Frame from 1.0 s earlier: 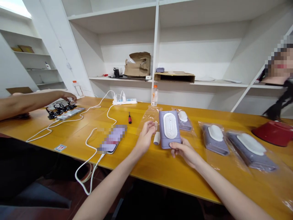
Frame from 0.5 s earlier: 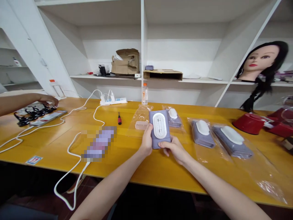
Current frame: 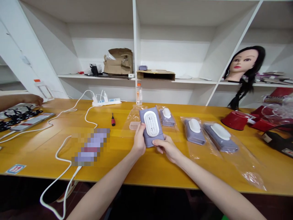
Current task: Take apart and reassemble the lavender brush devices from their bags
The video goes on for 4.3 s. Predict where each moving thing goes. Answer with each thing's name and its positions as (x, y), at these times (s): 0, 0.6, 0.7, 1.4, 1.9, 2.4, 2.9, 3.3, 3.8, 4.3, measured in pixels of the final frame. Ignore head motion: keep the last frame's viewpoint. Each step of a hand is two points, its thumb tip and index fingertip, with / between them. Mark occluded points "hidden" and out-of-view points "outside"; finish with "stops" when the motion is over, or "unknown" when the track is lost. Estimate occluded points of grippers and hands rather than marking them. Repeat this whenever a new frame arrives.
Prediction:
lavender brush device body: (152, 125) (152, 125) (151, 125) (156, 119) (170, 136) (171, 137) (170, 136) (173, 135) (168, 129) (165, 128)
white oval brush head: (152, 123) (152, 124) (151, 124) (154, 117) (171, 135) (172, 136) (171, 135) (176, 135) (169, 128) (165, 126)
lavender end cap: (154, 141) (155, 142) (154, 142) (155, 134) (165, 152) (165, 153) (165, 153) (167, 153) (166, 150) (161, 144)
left hand: (144, 122)/(147, 123) (144, 122)/(147, 123) (143, 121)/(147, 122) (158, 133)/(151, 123) (167, 152)/(166, 139) (169, 156)/(169, 148) (169, 156)/(168, 148) (173, 156)/(169, 148) (169, 155)/(166, 146) (170, 150)/(159, 131)
right hand: (152, 142)/(156, 141) (151, 143)/(153, 139) (150, 143)/(154, 140) (162, 129)/(159, 137) (185, 117)/(174, 116) (184, 119)/(173, 118) (184, 121)/(167, 118) (184, 120)/(172, 116) (175, 112)/(163, 115) unknown

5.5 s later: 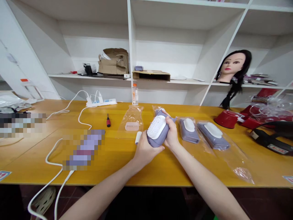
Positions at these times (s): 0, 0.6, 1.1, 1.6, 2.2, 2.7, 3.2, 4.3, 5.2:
lavender brush device body: (158, 129) (158, 128) (159, 127) (157, 130) (157, 128) (165, 128) (160, 130) (160, 129) (159, 127)
white oval brush head: (157, 126) (156, 126) (156, 124) (154, 126) (154, 125) (165, 125) (159, 127) (158, 125) (159, 124)
left hand: (162, 146)/(151, 133) (162, 146)/(151, 133) (163, 146)/(150, 128) (159, 147)/(153, 134) (159, 146)/(151, 132) (159, 147)/(158, 137) (164, 150)/(154, 131) (161, 147)/(152, 135) (161, 146)/(153, 136)

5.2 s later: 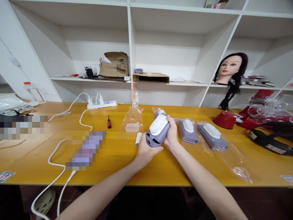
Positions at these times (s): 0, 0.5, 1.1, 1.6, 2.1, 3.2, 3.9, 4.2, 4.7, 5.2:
white oval brush head: (158, 125) (159, 124) (159, 123) (155, 125) (160, 124) (166, 126) (164, 130) (165, 126) (154, 129) (155, 128)
lavender end cap: (153, 141) (152, 141) (152, 140) (153, 141) (154, 139) (158, 144) (159, 150) (158, 142) (152, 143) (152, 142)
left hand: (161, 147)/(152, 137) (161, 146)/(152, 135) (160, 146)/(152, 134) (161, 147)/(152, 136) (158, 141)/(152, 129) (160, 147)/(161, 143) (163, 156)/(162, 146) (162, 148)/(156, 134) (162, 147)/(151, 132) (161, 146)/(150, 131)
right hand: (167, 116)/(165, 118) (168, 116)/(166, 118) (168, 115)/(166, 117) (161, 116)/(161, 117) (169, 114)/(165, 112) (174, 116)/(164, 111) (172, 117)/(159, 113) (175, 116)/(166, 110) (163, 122)/(162, 113) (165, 119)/(163, 112)

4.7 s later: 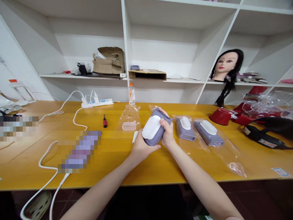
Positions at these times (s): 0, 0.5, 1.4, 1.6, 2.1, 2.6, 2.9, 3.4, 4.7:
lavender brush device body: (154, 128) (155, 128) (151, 134) (144, 127) (137, 127) (135, 129) (131, 128) (133, 124) (139, 120)
white oval brush head: (152, 127) (152, 126) (151, 131) (144, 123) (142, 121) (141, 124) (136, 123) (138, 119) (145, 117)
lavender end cap: (149, 141) (149, 140) (150, 153) (149, 143) (147, 138) (146, 141) (145, 140) (149, 137) (148, 134)
left hand: (159, 145)/(148, 130) (159, 144)/(148, 129) (142, 126)/(156, 131) (135, 123)/(144, 121) (138, 129)/(139, 124) (139, 128)/(138, 124) (134, 126)/(134, 122) (134, 122)/(141, 120) (140, 116)/(141, 116)
right hand: (160, 119)/(159, 110) (162, 117)/(160, 110) (158, 114)/(148, 121) (156, 122)/(155, 120) (141, 147)/(147, 130) (139, 150)/(145, 135) (136, 148)/(144, 134) (139, 145)/(149, 130) (140, 142)/(146, 128)

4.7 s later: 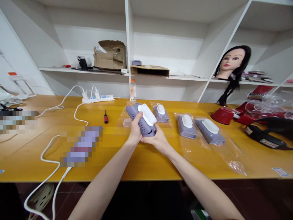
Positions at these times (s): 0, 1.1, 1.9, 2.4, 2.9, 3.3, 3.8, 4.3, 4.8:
lavender brush device body: (141, 117) (130, 117) (139, 121) (148, 124) (150, 126) (149, 127) (150, 128) (159, 123) (151, 127)
white oval brush head: (147, 114) (132, 113) (141, 118) (153, 122) (154, 123) (152, 124) (154, 126) (165, 115) (159, 123)
lavender end cap: (150, 131) (153, 138) (153, 143) stops
left hand: (142, 112)/(143, 112) (127, 109)/(130, 107) (132, 109)/(141, 110) (136, 111)/(144, 110) (145, 128)/(147, 113) (144, 126)/(146, 117) (145, 126)/(147, 116) (162, 140)/(152, 109) (152, 126)/(152, 116)
right hand: (142, 139)/(147, 125) (145, 136)/(158, 129) (154, 130)/(156, 123) (154, 139)/(155, 117) (156, 140)/(155, 117) (151, 137)/(153, 118) (152, 139)/(153, 119) (168, 130)/(157, 122) (161, 135)/(155, 119)

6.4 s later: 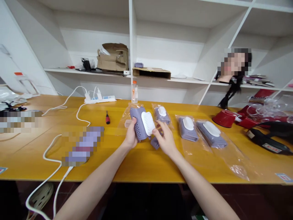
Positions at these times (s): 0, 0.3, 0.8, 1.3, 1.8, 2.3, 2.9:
lavender brush device body: (139, 123) (142, 125) (139, 120) (124, 115) (121, 128) (123, 140) (126, 146)
white oval brush head: (148, 123) (151, 127) (148, 121) (154, 122) (143, 141) (143, 141) (146, 148)
left hand: (137, 117)/(144, 115) (138, 120)/(143, 118) (135, 113)/(142, 111) (112, 111)/(122, 107) (119, 117)/(118, 116) (125, 129)/(126, 127) (140, 122)/(140, 122)
right hand: (152, 129)/(152, 122) (149, 132)/(153, 119) (148, 125)/(150, 114) (153, 119)/(153, 121) (144, 144)/(146, 142) (139, 144)/(146, 140) (173, 117)/(177, 119)

